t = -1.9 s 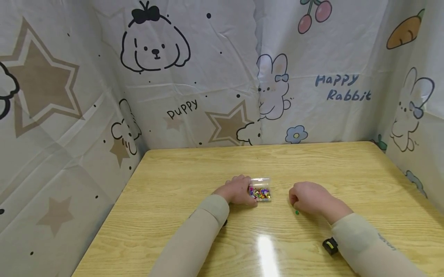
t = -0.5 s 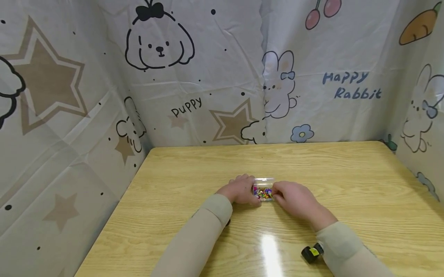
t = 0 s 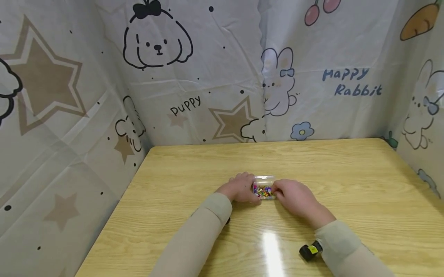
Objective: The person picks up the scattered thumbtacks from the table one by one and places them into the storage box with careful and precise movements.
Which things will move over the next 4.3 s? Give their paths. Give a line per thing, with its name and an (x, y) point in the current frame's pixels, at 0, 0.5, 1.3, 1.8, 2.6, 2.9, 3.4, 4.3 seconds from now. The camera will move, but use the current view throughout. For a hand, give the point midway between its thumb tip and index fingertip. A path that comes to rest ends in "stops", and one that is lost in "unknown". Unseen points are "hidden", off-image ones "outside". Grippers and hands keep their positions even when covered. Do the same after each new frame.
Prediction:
green thumbtack: hidden hidden hidden (300, 211) (284, 197) (278, 195) hidden hidden
right hand: (268, 190) (270, 191) (291, 203) (295, 205) (280, 193) (274, 192) (269, 191) (265, 192)

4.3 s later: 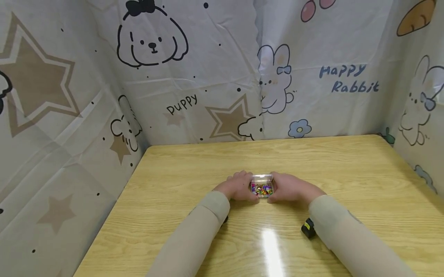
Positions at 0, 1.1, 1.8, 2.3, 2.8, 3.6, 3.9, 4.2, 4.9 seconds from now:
left hand: (251, 189) (233, 183) (232, 186) (242, 187) (248, 186) (239, 182) (234, 188) (234, 189) (238, 190)

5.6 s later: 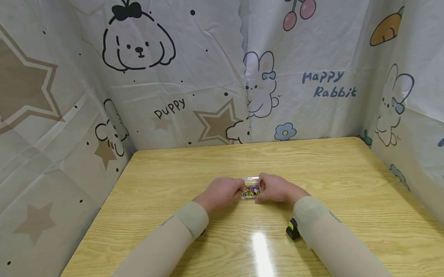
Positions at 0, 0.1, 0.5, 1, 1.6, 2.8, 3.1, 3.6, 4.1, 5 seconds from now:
left hand: (235, 189) (236, 189) (237, 191) (226, 183) (217, 188) (233, 191) (237, 191) (238, 193) (234, 189) (216, 187)

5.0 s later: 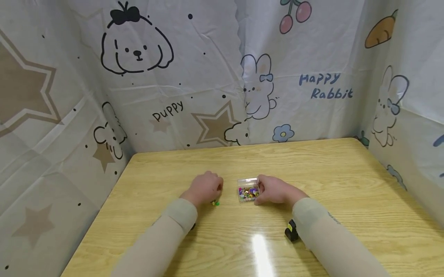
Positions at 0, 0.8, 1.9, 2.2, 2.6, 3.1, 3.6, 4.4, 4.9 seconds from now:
left hand: (214, 189) (221, 189) (241, 195) (239, 194) (228, 185) (213, 187) (213, 188) (226, 188) (234, 189)

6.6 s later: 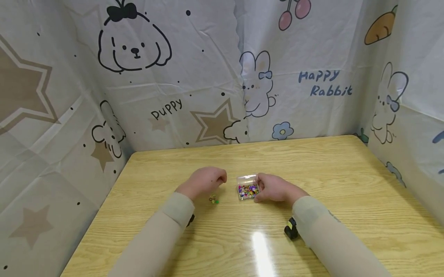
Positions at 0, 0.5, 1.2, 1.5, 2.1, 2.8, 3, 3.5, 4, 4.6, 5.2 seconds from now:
left hand: (219, 180) (208, 183) (209, 184) (214, 184) (227, 187) (235, 190) (235, 191) (234, 187) (215, 179) (210, 187) (212, 186)

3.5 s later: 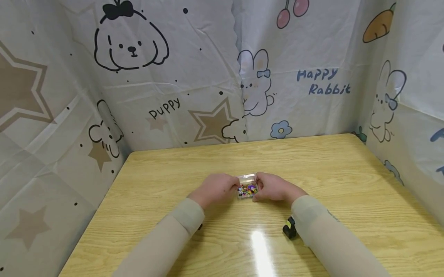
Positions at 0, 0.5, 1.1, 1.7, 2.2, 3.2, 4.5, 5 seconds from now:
left hand: (232, 186) (214, 179) (208, 187) (210, 186) (213, 183) (232, 189) (223, 183) (207, 181)

